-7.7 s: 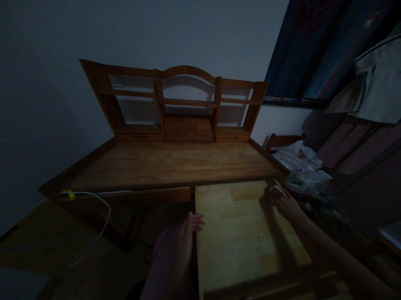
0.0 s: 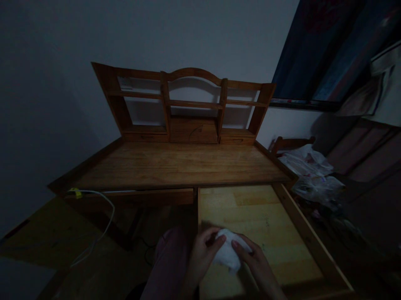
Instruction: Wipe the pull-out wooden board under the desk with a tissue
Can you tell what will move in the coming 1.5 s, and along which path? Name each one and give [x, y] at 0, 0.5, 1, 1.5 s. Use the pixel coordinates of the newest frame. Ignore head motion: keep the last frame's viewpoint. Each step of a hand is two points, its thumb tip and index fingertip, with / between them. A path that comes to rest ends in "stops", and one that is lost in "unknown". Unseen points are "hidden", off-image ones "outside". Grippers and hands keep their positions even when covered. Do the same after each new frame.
right hand: [235, 242]/[229, 239] [235, 243]/[230, 246] [234, 244]/[230, 248] [233, 245]/[230, 249]

